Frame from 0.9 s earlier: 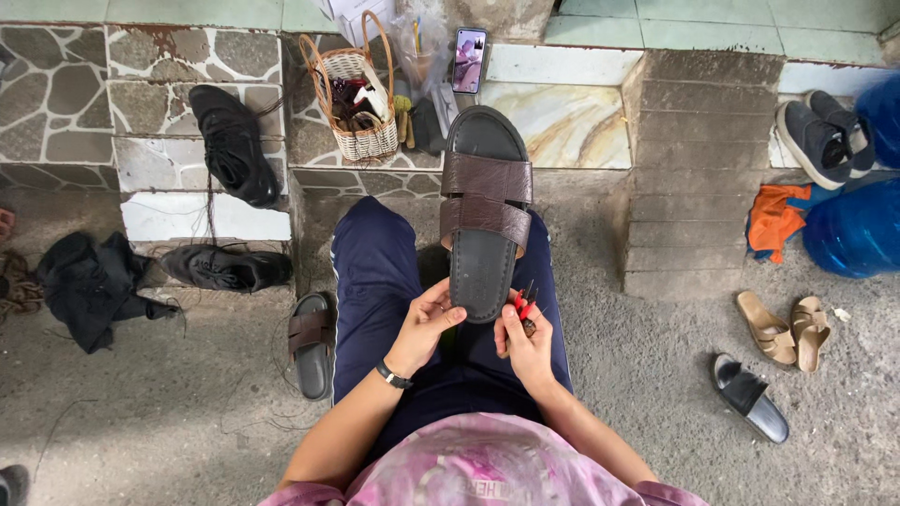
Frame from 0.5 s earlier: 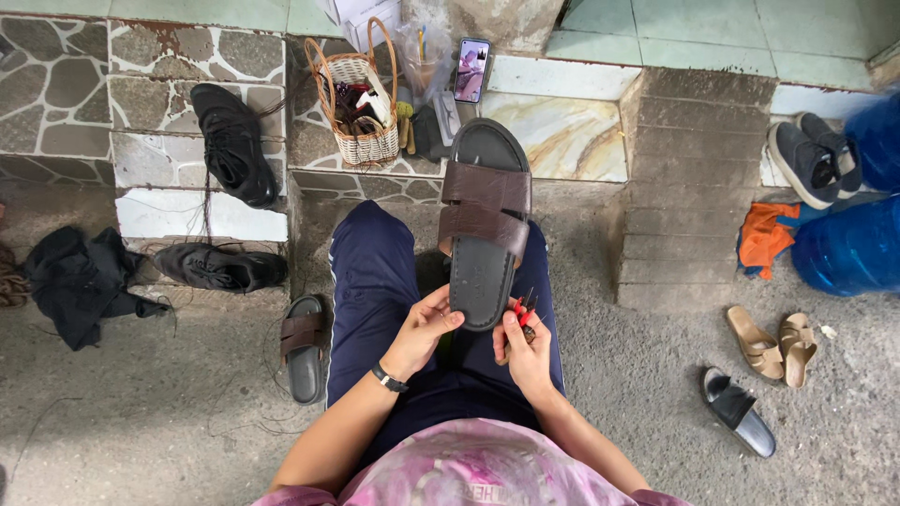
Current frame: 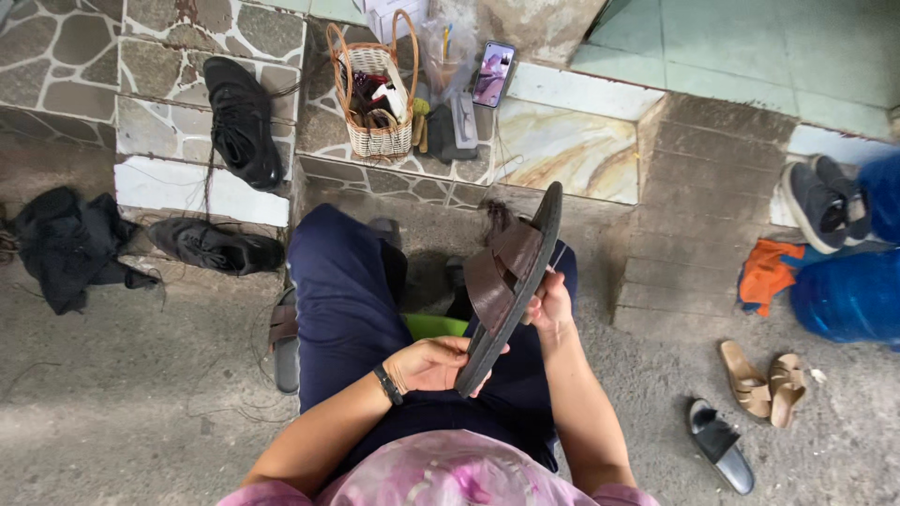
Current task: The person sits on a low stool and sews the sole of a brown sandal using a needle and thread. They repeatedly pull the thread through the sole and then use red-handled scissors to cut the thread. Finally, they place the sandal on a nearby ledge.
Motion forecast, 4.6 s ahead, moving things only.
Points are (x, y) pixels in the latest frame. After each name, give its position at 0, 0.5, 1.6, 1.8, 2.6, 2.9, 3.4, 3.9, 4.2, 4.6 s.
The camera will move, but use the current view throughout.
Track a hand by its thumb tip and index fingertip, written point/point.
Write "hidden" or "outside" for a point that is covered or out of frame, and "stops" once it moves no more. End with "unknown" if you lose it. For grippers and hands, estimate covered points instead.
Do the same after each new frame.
brown leather sandal: (509, 285) (536, 223) (489, 132) (488, 132) (487, 120) (486, 120) (484, 120) (467, 148) (459, 195) (400, 280)
red-handled scissors: (550, 267) (581, 206) (529, 122) (528, 122) (529, 105) (529, 103) (528, 100) (512, 126) (515, 183) (512, 331)
left hand: (466, 361)/(489, 363) (479, 267)/(489, 255) (474, 129)/(463, 104) (472, 130)/(462, 106) (470, 130)/(463, 101) (468, 131)/(462, 104) (465, 136)/(459, 110) (440, 118)/(449, 132) (435, 168)/(427, 172) (365, 334)/(337, 250)
right hand: (559, 277)/(534, 280) (560, 216)/(572, 214) (505, 129)/(517, 125) (504, 127)/(516, 124) (503, 111)/(516, 106) (503, 109)/(515, 104) (502, 104)/(515, 98) (489, 136)/(500, 128) (489, 192)/(489, 176) (475, 330)/(472, 322)

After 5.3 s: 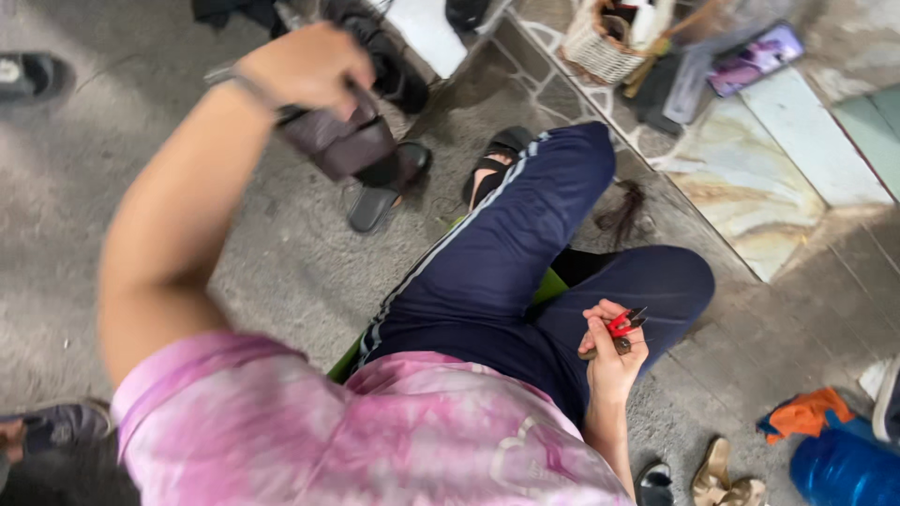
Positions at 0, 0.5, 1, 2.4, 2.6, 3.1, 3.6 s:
brown leather sandal: (337, 129) (368, 119) (346, 130) (356, 157) stops
red-handled scissors: (622, 325) (685, 357) (723, 313) (596, 264) (595, 268) (673, 329) (814, 292)
left hand: (345, 114)/(365, 90) (540, 327)/(572, 270) (365, 181)/(337, 148) (334, 182)/(322, 175) (304, 184)/(298, 191) (545, 168)/(565, 134) outside
right hand: (594, 318)/(604, 303) (661, 346)/(664, 337) (701, 294)/(697, 294) (580, 260)/(575, 260) (579, 264)/(577, 262) (662, 324)/(635, 306) (797, 306)/(819, 317)

